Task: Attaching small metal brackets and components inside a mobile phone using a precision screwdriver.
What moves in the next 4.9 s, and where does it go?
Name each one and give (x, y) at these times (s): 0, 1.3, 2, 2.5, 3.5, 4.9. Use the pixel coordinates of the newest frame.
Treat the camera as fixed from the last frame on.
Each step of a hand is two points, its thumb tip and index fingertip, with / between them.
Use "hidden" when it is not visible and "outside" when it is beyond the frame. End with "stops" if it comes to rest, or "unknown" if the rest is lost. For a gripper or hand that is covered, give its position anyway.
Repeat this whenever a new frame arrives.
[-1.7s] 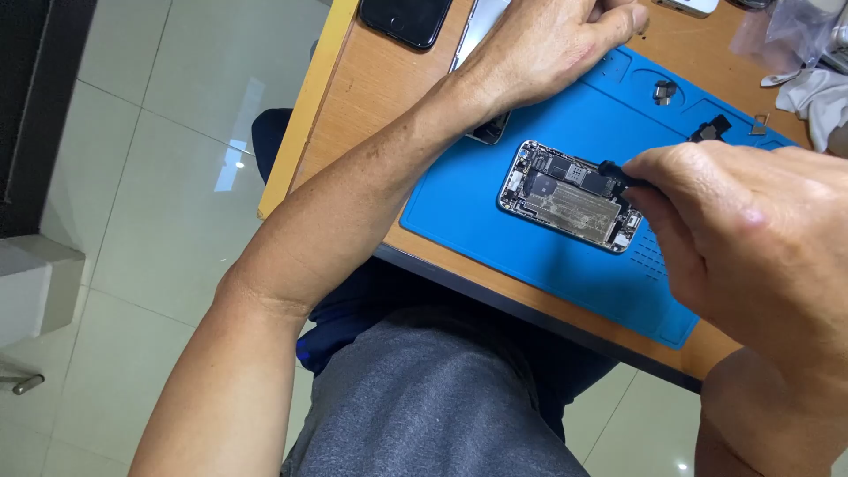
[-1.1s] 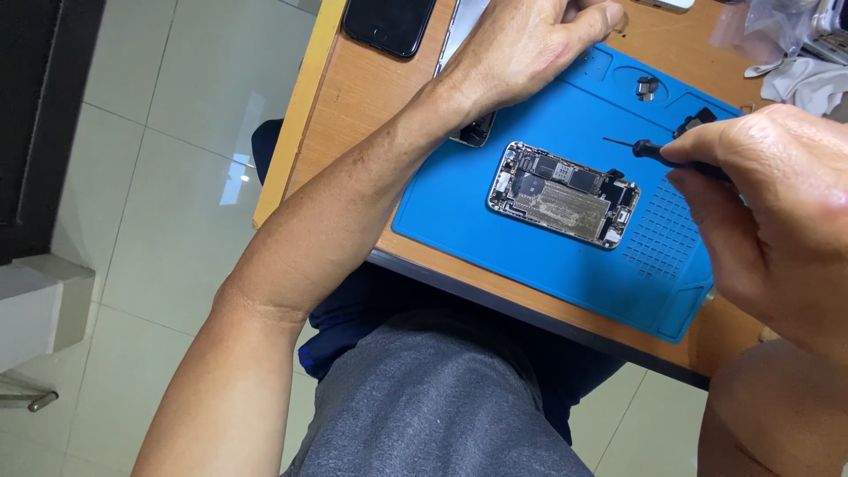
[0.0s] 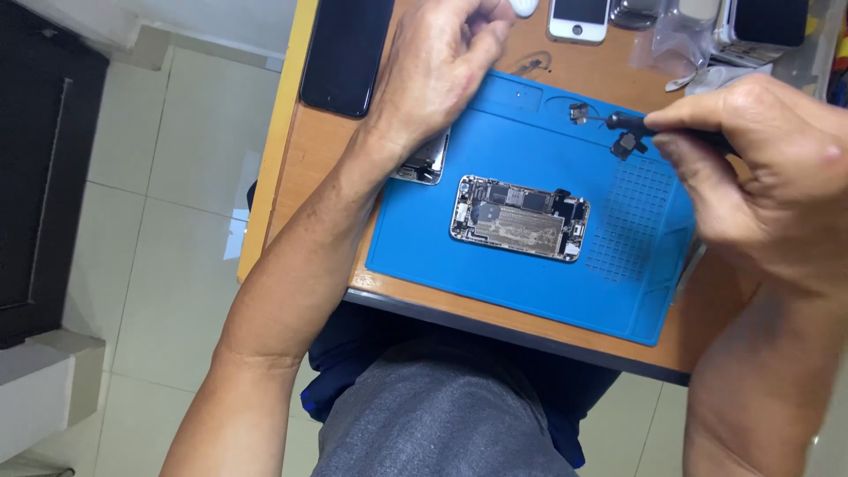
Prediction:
black precision screwdriver: (649, 129) (610, 110) (592, 116) (591, 120) (631, 114) (633, 111)
left hand: (499, 23)/(507, 26) (498, 80)/(521, 82) (489, 58)/(502, 64) (510, 63)/(518, 61) (540, 70)/(541, 102) (538, 68)/(545, 82)
right hand: (657, 127)/(657, 112) (612, 117)/(616, 110) (596, 124)/(597, 118) (591, 128)/(589, 118) (643, 112)/(641, 102) (641, 118)/(648, 103)

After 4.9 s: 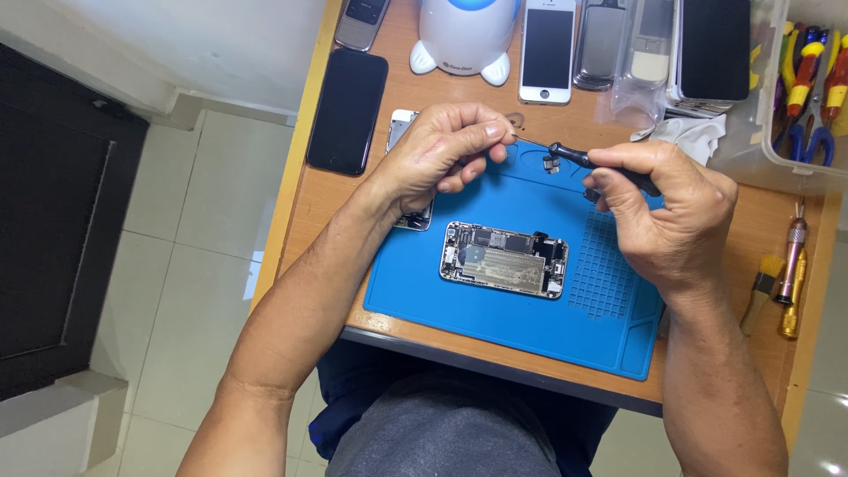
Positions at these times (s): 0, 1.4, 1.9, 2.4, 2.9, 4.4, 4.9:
black precision screwdriver: (587, 160) (587, 159) (590, 158) (521, 241) (490, 262) (461, 264) (440, 256)
left hand: (503, 127)/(511, 137) (503, 131)/(512, 142) (500, 120)/(513, 137) (495, 109)/(479, 131) (498, 113)/(479, 132) (498, 114)/(475, 134) (493, 113)/(481, 131)
right hand: (594, 166)/(599, 154) (596, 161)/(598, 152) (603, 157)/(600, 148) (534, 238)/(532, 243) (498, 260)/(499, 264) (468, 259)/(481, 268) (445, 246)/(486, 259)

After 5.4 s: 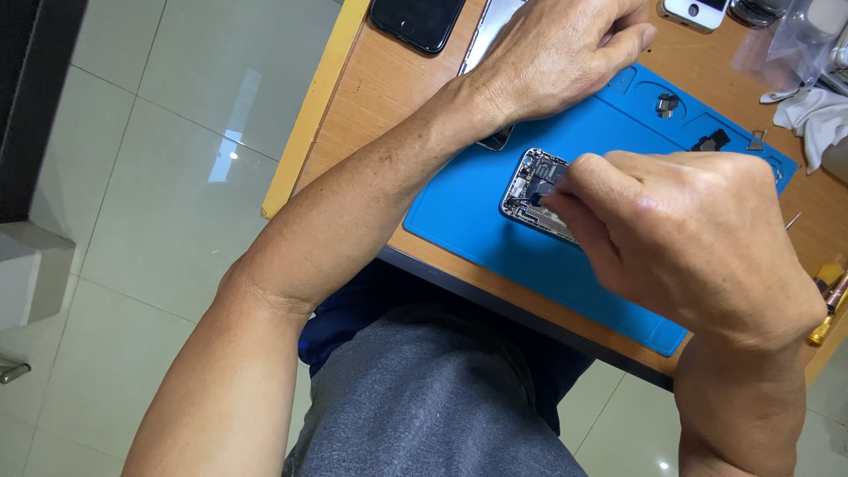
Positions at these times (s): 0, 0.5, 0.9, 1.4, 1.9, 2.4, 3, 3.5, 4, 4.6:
black precision screwdriver: (541, 200) (545, 202) (544, 205) (544, 206) (545, 208) (557, 203) (683, 220) hidden hidden hidden
opened phone chassis with exposed internals: (570, 203) (570, 203) (570, 203) (570, 203) (570, 203) (570, 203) (570, 203) (562, 199) (558, 203) (685, 69)
left hand: (646, 29)/(612, 49) (644, 28)/(610, 49) (645, 30)/(610, 49) (648, 30)/(612, 51) (649, 31)/(607, 53) (650, 30)/(615, 51) (644, 112)/(637, 93) (536, 235)/(557, 164) (534, 239)/(562, 164) (672, 54)/(673, 0)
right hand: (555, 184)/(624, 216) (563, 187)/(627, 223) (559, 195)/(629, 230) (561, 198)/(631, 232) (561, 202)/(621, 229) (556, 201)/(642, 234) (694, 233)/(698, 212) (594, 204)/(609, 167) (569, 191)/(587, 177) (767, 44)/(779, 12)

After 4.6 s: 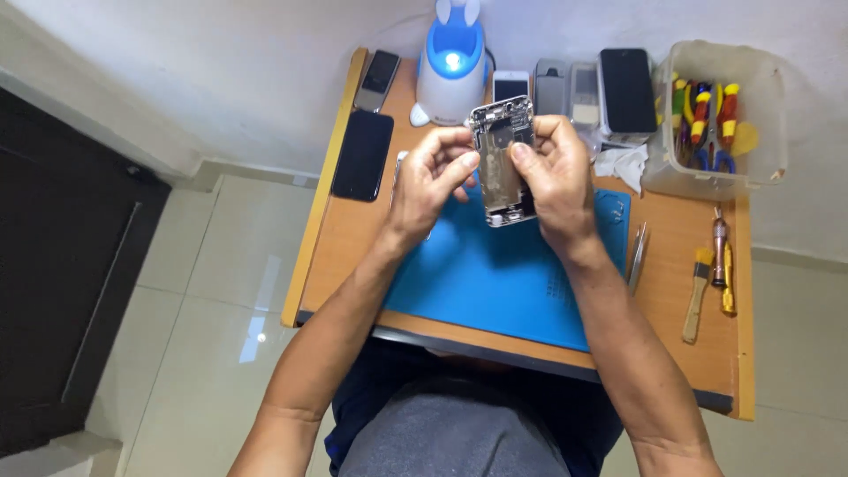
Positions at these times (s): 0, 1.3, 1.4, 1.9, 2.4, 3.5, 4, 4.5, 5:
opened phone chassis with exposed internals: (505, 162) (497, 213) (498, 215) stops
left hand: (476, 158)/(475, 136) (481, 175)/(488, 177) (482, 177)/(491, 179) (484, 177)/(493, 182) stops
right hand: (517, 141)/(519, 127) (501, 172)/(500, 154) (497, 172)/(495, 154) (497, 172)/(495, 161) (493, 173)/(492, 161) (495, 175)/(496, 170) stops

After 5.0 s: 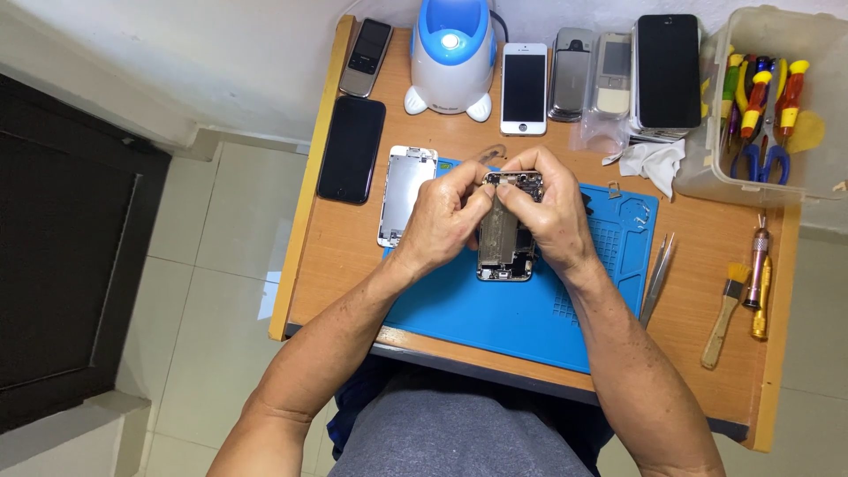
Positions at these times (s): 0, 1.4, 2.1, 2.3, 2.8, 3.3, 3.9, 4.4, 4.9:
opened phone chassis with exposed internals: (509, 227) (510, 227) (508, 227) (508, 228) (507, 218) (510, 215) (498, 214) (495, 213) (486, 202)
left hand: (488, 190)/(497, 197) (490, 188)/(499, 193) (491, 190)/(500, 195) (493, 190)/(500, 196) (477, 168)/(493, 168) (468, 163)/(491, 152) (476, 169)/(487, 172) (477, 167)/(488, 171) (463, 157)/(479, 156)
right hand: (499, 187)/(500, 176) (498, 186)/(499, 168) (500, 185)/(502, 174) (499, 188)/(503, 180) (516, 176)/(510, 151) (519, 177)/(507, 152) (511, 179)/(510, 139) (510, 177)/(508, 137) (500, 176)/(492, 175)

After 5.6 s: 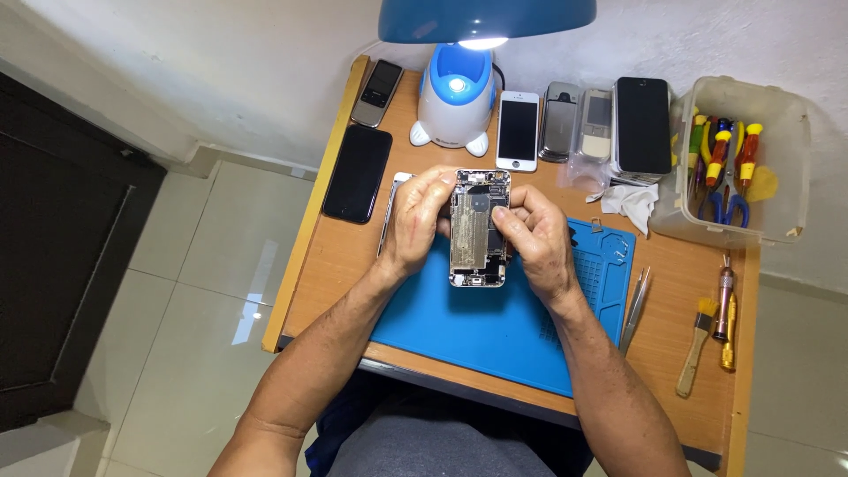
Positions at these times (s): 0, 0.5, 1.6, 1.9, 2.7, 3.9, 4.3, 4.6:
opened phone chassis with exposed internals: (480, 228) (478, 228) (469, 234) (472, 232) (473, 232) (481, 243) (472, 292) (464, 294)
left hand: (452, 172)/(479, 172) (448, 170)/(473, 168) (449, 170)/(473, 180) (450, 170)/(477, 172) (463, 184)/(480, 175) (459, 196)/(477, 179) (445, 267)/(454, 231) (440, 288)/(442, 248)
right hand: (494, 209)/(488, 212) (491, 210)/(484, 215) (479, 216)/(481, 233) (484, 214)/(485, 230) (485, 214)/(486, 229) (491, 225)/(494, 250) (482, 276)/(493, 293) (475, 281)/(487, 302)

